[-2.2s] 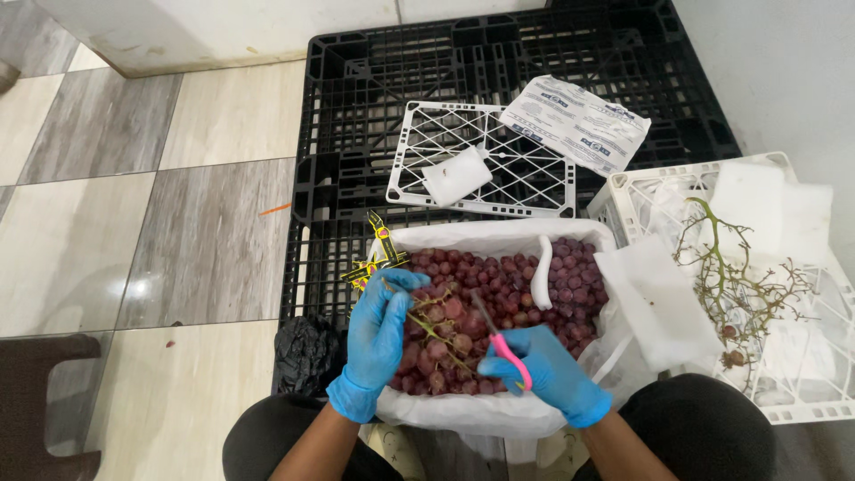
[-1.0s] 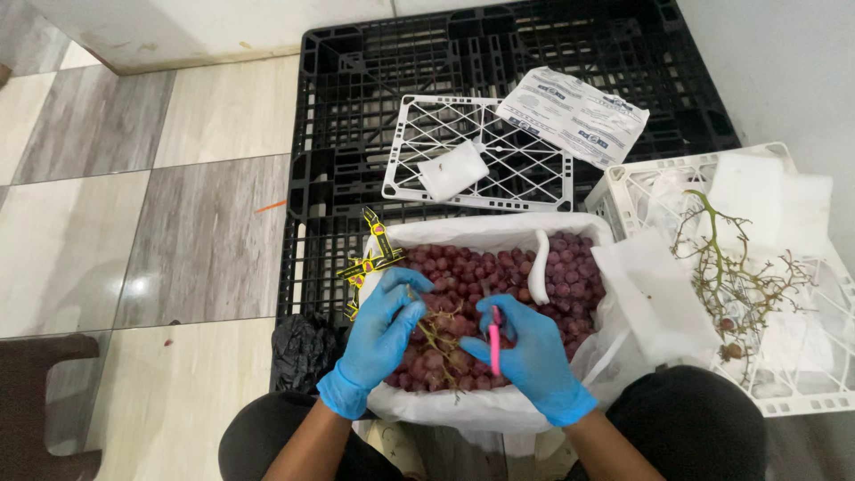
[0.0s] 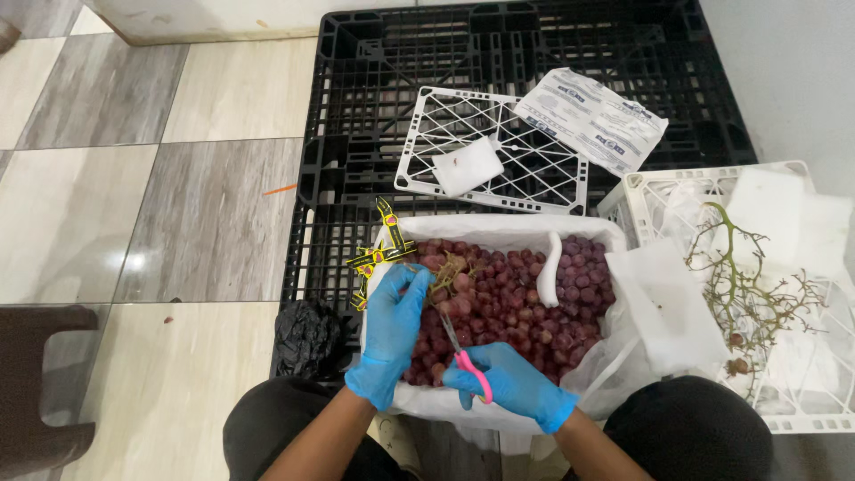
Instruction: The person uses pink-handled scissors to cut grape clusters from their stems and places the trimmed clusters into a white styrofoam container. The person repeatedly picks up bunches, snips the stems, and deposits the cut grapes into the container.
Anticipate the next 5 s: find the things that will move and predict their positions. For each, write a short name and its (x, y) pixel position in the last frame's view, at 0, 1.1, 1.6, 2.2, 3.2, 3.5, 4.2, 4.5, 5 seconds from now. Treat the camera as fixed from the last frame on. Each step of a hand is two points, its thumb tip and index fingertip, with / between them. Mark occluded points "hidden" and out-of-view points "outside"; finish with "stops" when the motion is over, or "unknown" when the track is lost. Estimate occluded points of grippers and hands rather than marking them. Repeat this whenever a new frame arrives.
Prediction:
bunch of red grapes on a green stem: (450, 281) (453, 283) (462, 286) (467, 293) (452, 277) (461, 283) (467, 295) (467, 296) (474, 300)
left hand: (426, 279)/(427, 285) (426, 276)/(429, 286) (433, 282)/(436, 295) (438, 282)/(438, 295) (422, 275)/(430, 273) (428, 279)/(432, 288) (433, 281)/(439, 292) (438, 284)/(441, 297) (443, 289)/(445, 302)
right hand: (451, 376)/(454, 386) (452, 372)/(475, 379) (448, 380)/(487, 378) (455, 374)/(491, 372) (451, 376)/(484, 371) (434, 368)/(462, 380) (451, 368)/(468, 385) (442, 360)/(453, 381) (443, 347)/(451, 382)

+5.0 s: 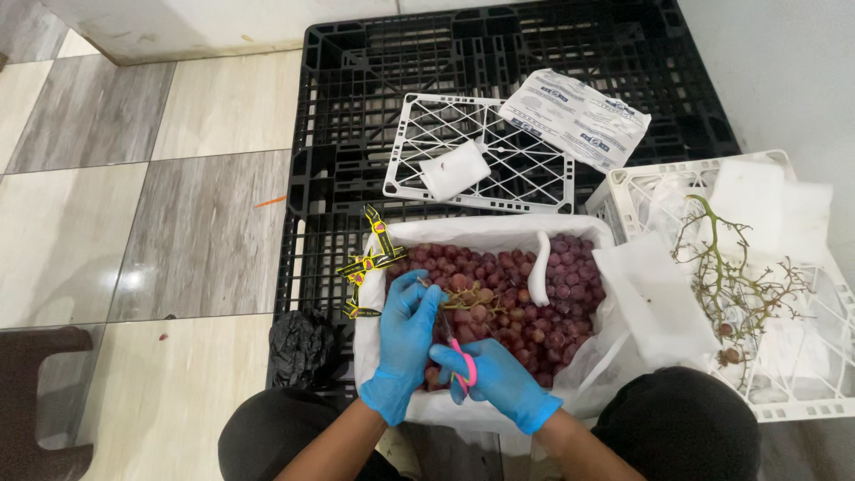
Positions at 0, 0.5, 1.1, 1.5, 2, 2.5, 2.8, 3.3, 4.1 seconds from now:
pink-handled scissors: (454, 346) (462, 344) (460, 339) (461, 337) (481, 346) (452, 361) (469, 352) (477, 340) (480, 336)
bunch of red grapes on a green stem: (468, 302) (460, 295) (467, 297) (465, 292) (454, 296) (451, 280) (440, 277) (439, 283) (439, 285)
left hand: (436, 293)/(438, 305) (410, 280)/(422, 273) (423, 288)/(434, 282) (430, 289)/(438, 295) (422, 282)/(430, 287) (417, 282)/(426, 286) (429, 286)/(433, 289) (434, 293)/(442, 298) (444, 304)/(435, 303)
right hand: (437, 351)/(447, 385) (444, 354)/(455, 381) (446, 344)/(455, 380) (446, 354)/(463, 374) (465, 371)/(498, 383) (437, 375)/(445, 393) (450, 366)/(476, 391) (459, 354)/(484, 375) (462, 354)/(495, 361)

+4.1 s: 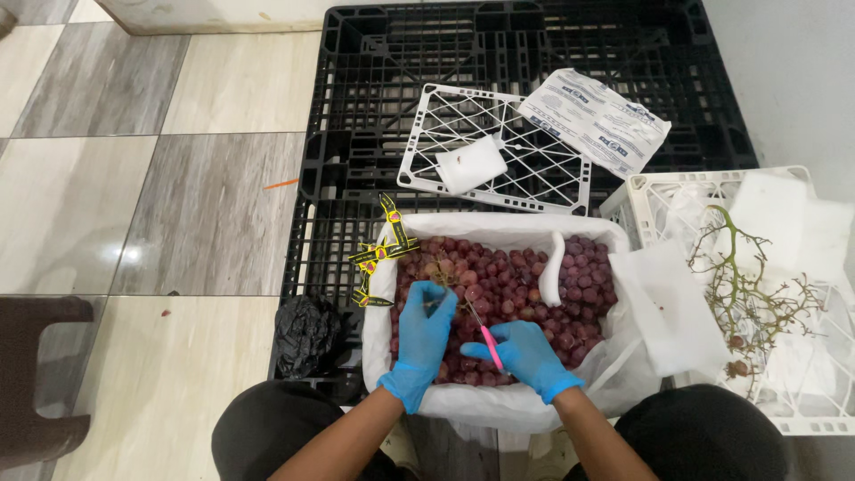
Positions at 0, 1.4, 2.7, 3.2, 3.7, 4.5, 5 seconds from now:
pink-handled scissors: (485, 333) (489, 339) (500, 353) (489, 345) (480, 344) (477, 335) (480, 321)
bunch of red grapes on a green stem: (448, 279) (456, 282) (485, 301) (459, 261) (469, 265) (453, 256) (453, 254)
left hand: (451, 299)/(442, 297) (457, 307)/(458, 297) (473, 328)/(472, 323) (443, 287)/(446, 275) (456, 295)/(460, 284) (442, 280)/(442, 265) (447, 282)/(448, 269)
right hand: (466, 349)/(498, 359) (473, 362)/(509, 369) (486, 378)/(525, 382) (477, 374)/(498, 379) (461, 367)/(502, 380) (456, 351)/(476, 369) (459, 332)/(469, 350)

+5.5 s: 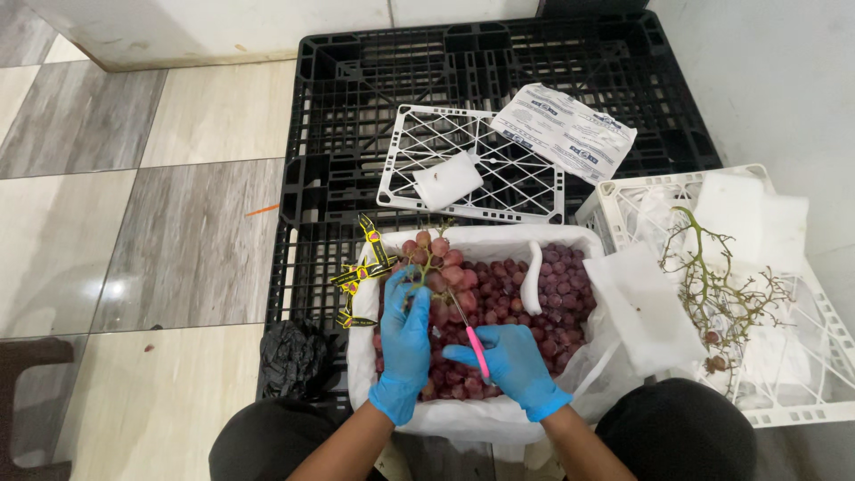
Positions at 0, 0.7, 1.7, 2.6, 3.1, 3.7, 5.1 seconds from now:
pink-handled scissors: (470, 333) (478, 351) (456, 349) (454, 345) (456, 340) (472, 347) (490, 347)
bunch of red grapes on a green stem: (438, 269) (457, 285) (434, 272) (438, 275) (446, 273) (445, 272) (458, 288)
left hand: (423, 295)/(425, 280) (440, 305)/(444, 307) (426, 293)/(427, 280) (419, 291)/(418, 284) (424, 294)/(427, 286) (415, 290)/(421, 284) (432, 308)/(437, 306)
right hand: (448, 353)/(481, 363) (462, 384)/(503, 378) (435, 365)/(456, 389) (432, 372)/(474, 370) (434, 363)/(471, 369) (451, 374)/(479, 384) (475, 380)/(511, 385)

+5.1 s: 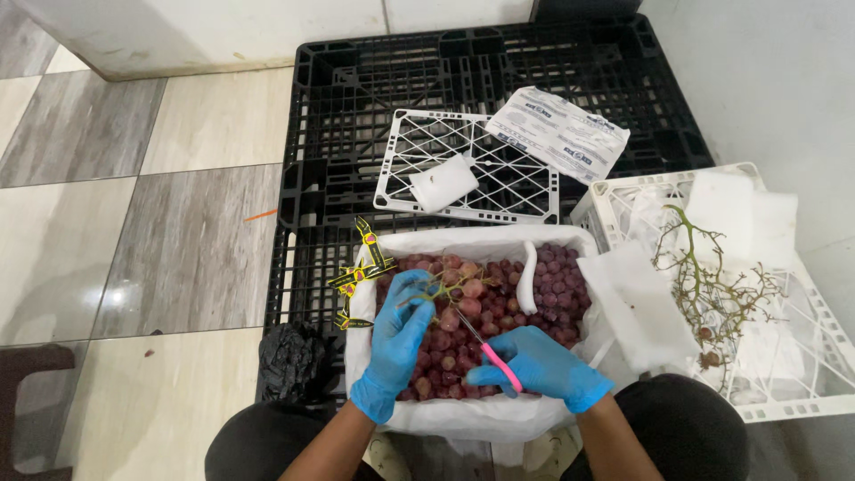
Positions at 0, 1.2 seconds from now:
pink-handled scissors: (486, 347) (472, 332)
right hand: (472, 380)/(507, 384) (456, 342)/(462, 367)

